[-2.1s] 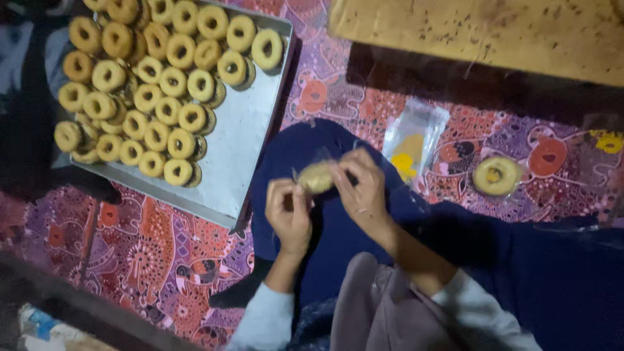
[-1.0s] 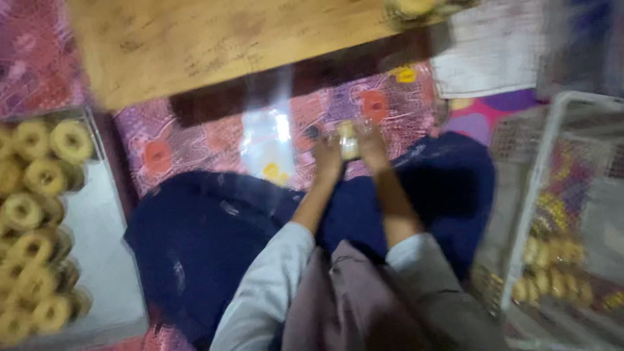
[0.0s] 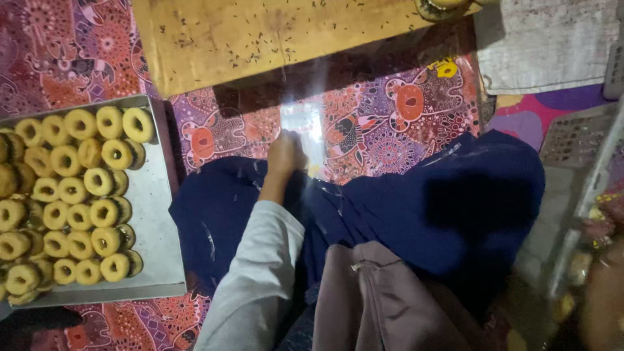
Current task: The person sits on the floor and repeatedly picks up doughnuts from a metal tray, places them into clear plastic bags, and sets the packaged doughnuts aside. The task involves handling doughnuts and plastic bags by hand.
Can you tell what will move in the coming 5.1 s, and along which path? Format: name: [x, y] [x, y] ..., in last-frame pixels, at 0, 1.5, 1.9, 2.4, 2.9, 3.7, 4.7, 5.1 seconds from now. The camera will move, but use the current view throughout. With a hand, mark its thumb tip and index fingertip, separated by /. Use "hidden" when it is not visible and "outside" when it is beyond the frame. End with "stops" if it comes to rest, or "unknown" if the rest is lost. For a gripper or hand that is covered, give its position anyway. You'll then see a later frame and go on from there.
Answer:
chocolate sprinkle doughnut: hidden outside [315, 100] [228, 217] [212, 269] [222, 255] [349, 147] [349, 147]
clear plastic bag with yellow logo: hidden [313, 74] [303, 88] [224, 211] [209, 265] [219, 249] [349, 147] [349, 147]
left hand: [297, 143]/[296, 140] [282, 63]/[300, 60] [259, 86]/[281, 63] [251, 226]/[244, 217] [212, 249]/[214, 239] [198, 241]/[209, 234] [300, 152]/[298, 145] [302, 145]/[300, 142]
right hand: [574, 212]/[612, 190] [439, 8]/outside [321, 126]/[334, 82] [260, 212]/[251, 192] [215, 265]/[192, 256] [228, 232]/[223, 225] [351, 125]/[356, 111] [311, 126]/[320, 109]

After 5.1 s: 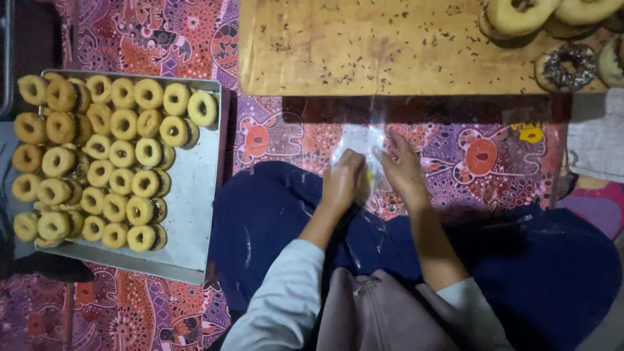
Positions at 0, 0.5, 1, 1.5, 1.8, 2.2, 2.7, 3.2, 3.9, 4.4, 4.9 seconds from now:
chocolate sprinkle doughnut: [566, 67] [566, 67] [566, 67] [548, 79] [450, 161] [395, 158] [281, 246] [282, 250] [284, 254] [281, 247] [292, 241]
clear plastic bag with yellow logo: [361, 161] [387, 172] [472, 103] [433, 106] [409, 107] [387, 156] [286, 234] [272, 247] [287, 241] [282, 240] [293, 241]
left hand: [363, 167]/[361, 164] [388, 155]/[390, 150] [437, 120]/[426, 90] [404, 79]/[410, 62] [363, 88]/[387, 67] [406, 203]/[353, 144] [266, 233]/[273, 229] [273, 235]/[282, 226] [268, 232]/[272, 222] [258, 227]/[268, 222] [270, 241]/[269, 250]
right hand: [377, 151]/[388, 135] [410, 164]/[407, 146] [456, 147]/[459, 119] [523, 92]/[568, 80] [435, 179]/[466, 145] [394, 170]/[402, 133] [303, 238]/[301, 213] [272, 226]/[257, 210] [330, 185]/[325, 167] [296, 212]/[275, 215] [309, 232]/[316, 234]

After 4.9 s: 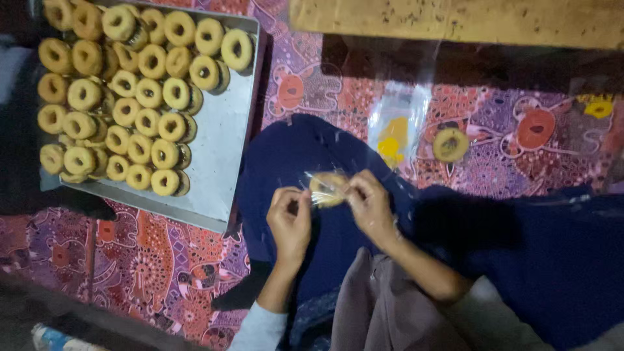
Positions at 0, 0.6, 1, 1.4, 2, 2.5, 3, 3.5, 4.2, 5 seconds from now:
chocolate sprinkle doughnut: [328, 188] [457, 148] stops
chocolate sprinkle doughnut: outside outside outside outside outside outside [516, 74] [336, 200] [312, 216] [297, 215]
clear plastic bag with yellow logo: [328, 188] [457, 148] stops
clear plastic bag with yellow logo: hidden hidden [418, 110] [448, 110] [547, 58] [483, 42] [500, 70] [336, 189] [318, 207] [303, 197]
left hand: [305, 185]/[303, 194] [393, 127]/[394, 121] [412, 118]/[413, 106] [440, 61]/[437, 37] [549, 14]/[544, 0] [457, 25]/[486, 25] [500, 88]/[497, 80] [319, 182]/[327, 179] [306, 193]/[312, 183] [288, 190]/[291, 171]
right hand: [342, 183]/[349, 187] [462, 111]/[480, 101] [430, 99]/[447, 82] [481, 89]/[491, 70] [611, 94]/[588, 97] outside [496, 112]/[550, 67] [349, 191]/[348, 173] [308, 177]/[290, 155] [349, 178]/[345, 156]

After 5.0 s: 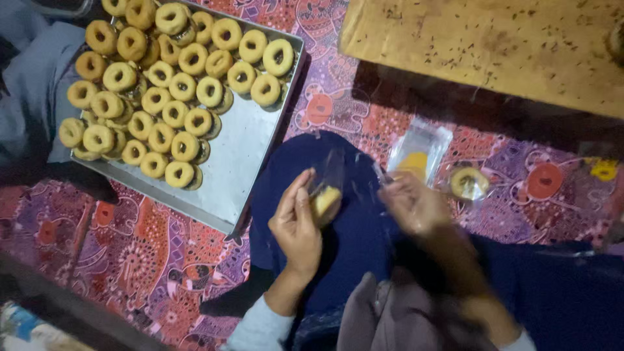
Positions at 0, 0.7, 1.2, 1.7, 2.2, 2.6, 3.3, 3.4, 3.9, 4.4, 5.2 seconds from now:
chocolate sprinkle doughnut: [326, 204] [332, 177] [472, 172] [452, 161] hidden hidden hidden hidden hidden hidden hidden
chocolate sprinkle doughnut: outside outside outside outside outside outside outside outside outside [560, 123] [412, 165]
clear plastic bag with yellow logo: [328, 190] [332, 177] [472, 172] [452, 161] hidden hidden hidden hidden hidden hidden hidden
clear plastic bag with yellow logo: hidden hidden hidden hidden hidden hidden [548, 128] [577, 123] [544, 106] [554, 95] [412, 157]
left hand: [315, 181]/[320, 164] [308, 185]/[311, 194] [464, 151]/[448, 143] [436, 145]/[437, 154] [430, 143]/[427, 139] [414, 144]/[416, 140] [519, 115]/[524, 94] [549, 141]/[568, 128] [538, 84]/[530, 75] [508, 75]/[507, 60] [433, 220]/[433, 175]
right hand: [371, 180]/[368, 159] [363, 179]/[367, 183] [487, 168]/[507, 159] [471, 155]/[498, 148] [506, 223]/[521, 212] [508, 174]/[509, 166] [573, 141]/[592, 119] [563, 150]/[589, 119] outside [535, 151]/[586, 117] [424, 181]/[417, 148]

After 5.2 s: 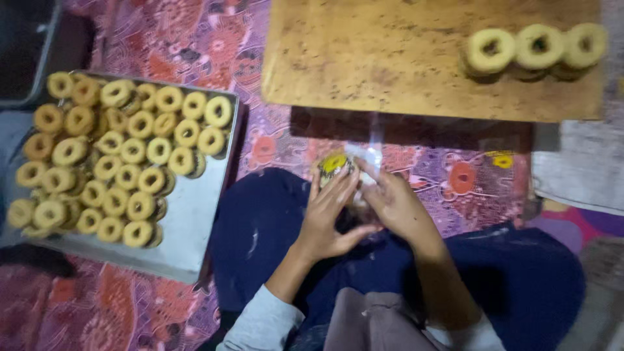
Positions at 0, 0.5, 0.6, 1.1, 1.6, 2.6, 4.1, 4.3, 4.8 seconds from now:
chocolate sprinkle doughnut: [337, 174] [282, 235] [278, 237] [260, 217] [273, 205] [417, 179] stops
chocolate sprinkle doughnut: [490, 49] [490, 49] [490, 49] [490, 49] [490, 49] [490, 49] [490, 49] [513, 44] [400, 124]
clear plastic bag with yellow logo: [336, 168] [279, 227] [275, 230] [258, 205] [273, 202] [415, 178] stops
clear plastic bag with yellow logo: hidden hidden hidden hidden hidden [374, 156] [402, 94] [386, 80] [381, 92]
left hand: [367, 220]/[355, 179] [273, 210]/[274, 201] [271, 208]/[275, 202] [252, 203]/[257, 196] [251, 203]/[259, 204] [376, 156]/[372, 147] [391, 68]/[385, 67] [355, 66]/[374, 70] [345, 82]/[369, 59]
right hand: [360, 189]/[351, 161] [288, 217]/[284, 208] [276, 217]/[270, 207] [309, 207]/[308, 184] [296, 189]/[294, 190] [382, 149]/[389, 141] [455, 91]/[475, 69] [486, 61]/[537, 6] [396, 140]/[420, 105]

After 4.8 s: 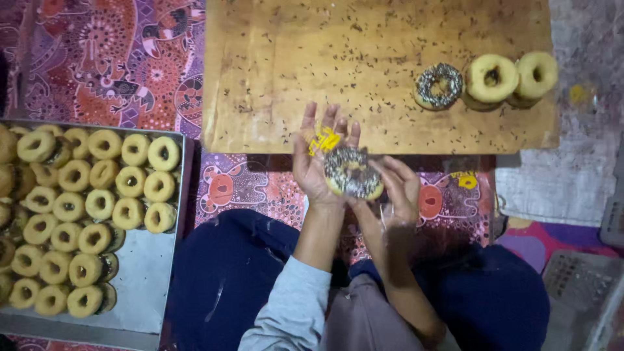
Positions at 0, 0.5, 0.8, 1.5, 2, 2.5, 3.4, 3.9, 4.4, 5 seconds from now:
chocolate sprinkle doughnut: [353, 174] [347, 169] [309, 196] [221, 306] [240, 275] [212, 257] [343, 220] [391, 207] hidden hidden
clear plastic bag with yellow logo: [330, 146] [338, 156] [305, 190] [221, 301] [240, 273] [213, 257] [343, 220] [391, 207] hidden hidden
clear plastic bag with yellow logo: hidden hidden hidden hidden hidden hidden hidden [333, 204] [334, 199] [341, 174]
left hand: [292, 135]/[313, 110] [354, 208]/[317, 187] [345, 260]/[329, 230] [218, 282]/[222, 273] [221, 289]/[214, 275] [200, 282]/[208, 285] [328, 202]/[326, 198] [330, 204]/[326, 202] [319, 170]/[314, 158] [387, 224]/[396, 225]
right hand: [351, 193]/[369, 159] [357, 195]/[364, 163] [328, 218]/[330, 179] [229, 298]/[215, 289] [251, 290]/[244, 260] [255, 253]/[256, 254] [363, 185]/[368, 173] [344, 184]/[352, 168] [349, 189]/[344, 173] [372, 188]/[372, 166]

